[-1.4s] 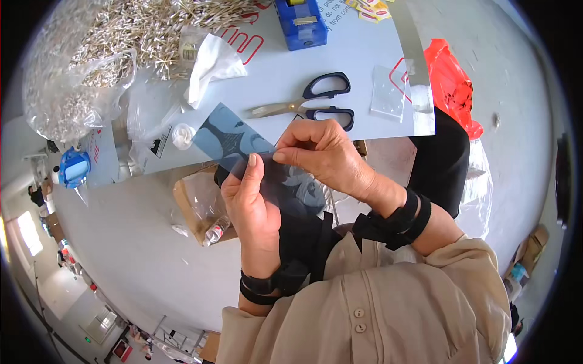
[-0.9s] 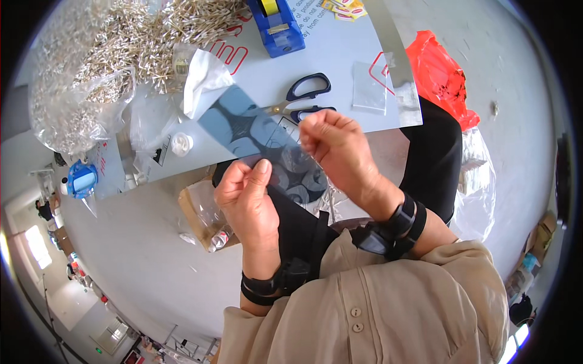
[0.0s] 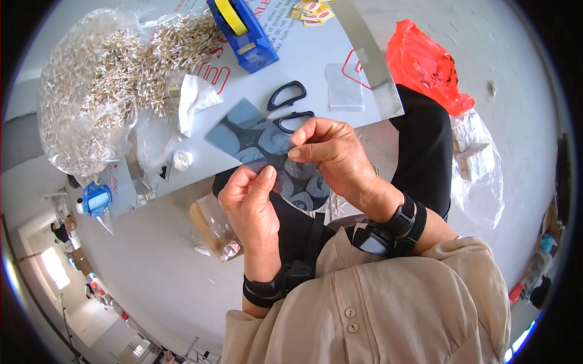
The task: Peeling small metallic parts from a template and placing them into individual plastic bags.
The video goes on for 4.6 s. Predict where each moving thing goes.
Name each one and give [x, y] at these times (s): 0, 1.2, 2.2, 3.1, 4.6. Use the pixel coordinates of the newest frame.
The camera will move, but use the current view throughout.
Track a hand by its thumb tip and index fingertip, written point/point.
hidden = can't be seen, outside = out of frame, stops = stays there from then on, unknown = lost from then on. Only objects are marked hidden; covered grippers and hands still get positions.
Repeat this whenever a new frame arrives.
blue patterned translucent film strip: [268, 156] [276, 160] [277, 161] [301, 164] [294, 152]
left hand: [269, 165]/[266, 185] [273, 173]/[271, 185] [277, 174]/[269, 189] [257, 174]/[263, 171] [278, 158]/[281, 174]
right hand: [292, 152]/[297, 141] [299, 162]/[309, 158] [323, 128]/[326, 136] [320, 153]/[323, 158] [319, 152]/[323, 160]

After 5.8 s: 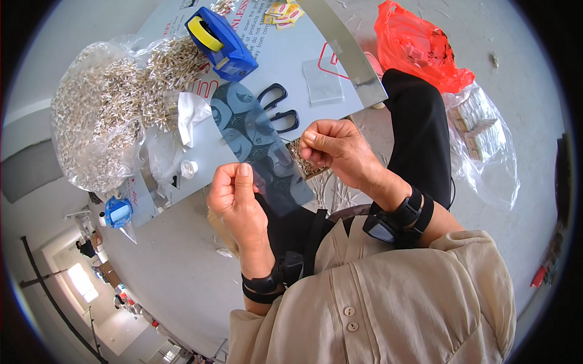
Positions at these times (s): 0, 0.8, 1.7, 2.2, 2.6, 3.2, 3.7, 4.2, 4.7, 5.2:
blue patterned translucent film strip: [261, 149] [269, 142] [272, 136] [258, 138] [216, 160] [193, 189] [184, 204] [185, 206] [191, 201] [197, 206]
left hand: [244, 162]/[249, 173] [253, 176]/[254, 172] [270, 162]/[266, 162] [256, 161]/[251, 160] [215, 182]/[212, 182] [195, 207]/[192, 208] [187, 221]/[186, 220] [189, 222]/[187, 219] [195, 218]/[194, 215] [200, 221]/[199, 220]
right hand: [303, 134]/[303, 148] [296, 153]/[301, 157] [304, 148]/[311, 154] [321, 135]/[314, 132] [293, 140]/[296, 142] [238, 140]/[251, 150] [209, 139]/[224, 143] [213, 118]/[222, 124] [183, 83]/[183, 84] [183, 95]/[186, 92]

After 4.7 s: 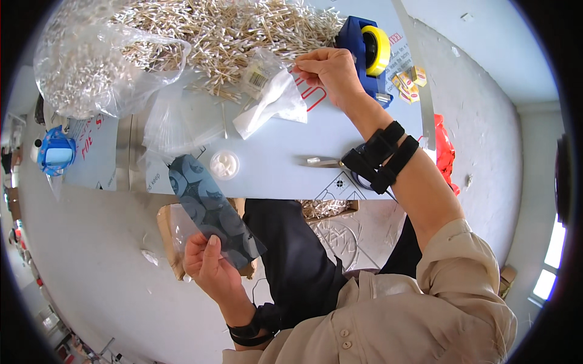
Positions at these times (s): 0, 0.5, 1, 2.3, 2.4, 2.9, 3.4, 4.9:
blue patterned translucent film strip: [213, 211] [210, 218] [230, 173] [274, 140] [273, 140] [275, 132] [279, 130] [203, 181]
clear packet with white paper and barcode label: [271, 93] [268, 97] [297, 142] [311, 136] [311, 137] [302, 112] [304, 115] [284, 108]
left hand: [212, 239]/[209, 233] [209, 242]/[207, 239] [240, 203]/[237, 180] [272, 166]/[278, 158] [272, 166]/[277, 155] [271, 155]/[274, 153] [271, 151]/[276, 147] [204, 206]/[201, 199]
right hand: [298, 61]/[294, 61] [277, 70]/[283, 70] [318, 139]/[323, 140] [328, 157]/[318, 139] [328, 160]/[316, 139] [323, 163]/[314, 126] [324, 143]/[320, 126] [280, 144]/[273, 141]

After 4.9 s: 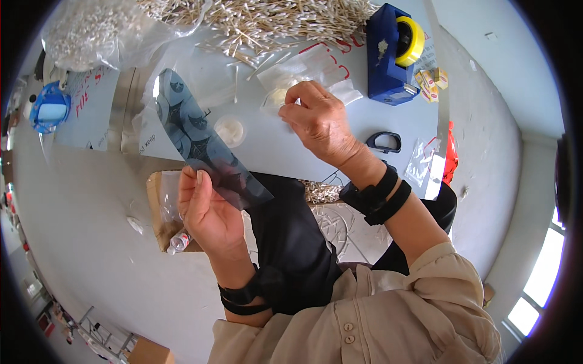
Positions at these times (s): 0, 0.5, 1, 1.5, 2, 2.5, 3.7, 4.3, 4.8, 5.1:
blue patterned translucent film strip: [204, 146] [202, 143] [203, 142] [205, 143] [396, 163] [452, 188] [443, 183] [407, 153] [365, 189] [364, 197]
clear packet with white paper and barcode label: [303, 80] [301, 80] [300, 79] [299, 81] [313, 89] stops
left hand: [202, 175]/[199, 166] [199, 173]/[196, 164] [198, 170]/[196, 164] [200, 171]/[198, 166] [369, 187]/[363, 192] [445, 197]/[440, 191] [436, 175]/[430, 176] [400, 172]/[394, 161] [355, 200]/[342, 180] [352, 209]/[343, 192]
right hand: [294, 118]/[288, 113] [294, 119]/[289, 114] [293, 123]/[292, 114] [296, 120]/[295, 111] [397, 183]/[392, 188] [447, 196]/[446, 203] [439, 193]/[439, 196] [425, 177]/[425, 174] [409, 176]/[416, 170] [407, 182]/[412, 181]

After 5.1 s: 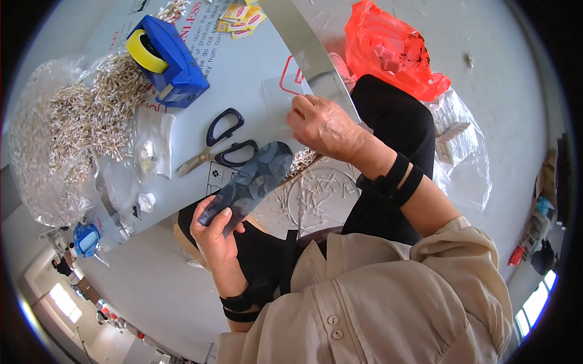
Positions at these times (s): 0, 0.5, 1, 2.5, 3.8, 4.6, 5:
blue patterned translucent film strip: [248, 185] [253, 179] [252, 173] [258, 158] [311, 84] stops
small clear zip bag: [281, 102] [287, 116] [294, 112] [318, 97] [361, 104] [353, 110] [352, 110]
left hand: [227, 209]/[219, 196] [231, 205]/[223, 192] [232, 198]/[220, 187] [237, 182]/[228, 169] [287, 99]/[279, 90] [292, 95]/[279, 98] [292, 95]/[278, 98]
right hand: [304, 128]/[305, 125] [300, 123]/[304, 123] [300, 128]/[306, 127] [308, 127]/[313, 123] [345, 80]/[347, 85] [332, 88]/[339, 88] [330, 91]/[339, 90]

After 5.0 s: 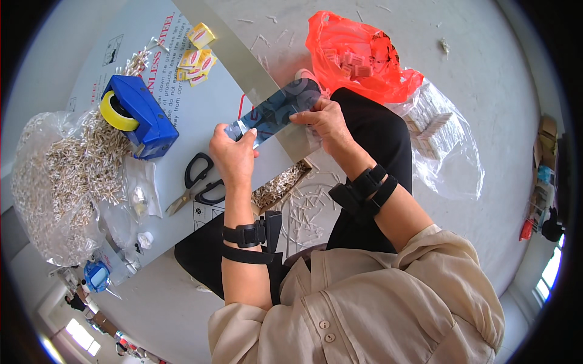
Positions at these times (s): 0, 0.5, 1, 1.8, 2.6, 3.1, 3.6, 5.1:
small clear zip bag: [312, 135] [312, 135] [309, 136] [307, 137] [307, 137] [306, 137] [310, 138] [327, 162]
left hand: [254, 130]/[242, 135] [255, 131]/[243, 134] [255, 132]/[241, 133] [255, 139]/[239, 127] [251, 137]/[238, 130] [230, 154]/[229, 137] [269, 143]/[261, 127] [324, 161]/[324, 160]
right hand: [291, 118]/[300, 115] [290, 118]/[298, 115] [287, 119]/[293, 113] [288, 119]/[293, 114] [288, 118]/[293, 112] [287, 118]/[293, 113] [293, 111]/[301, 114] [323, 133]/[329, 144]

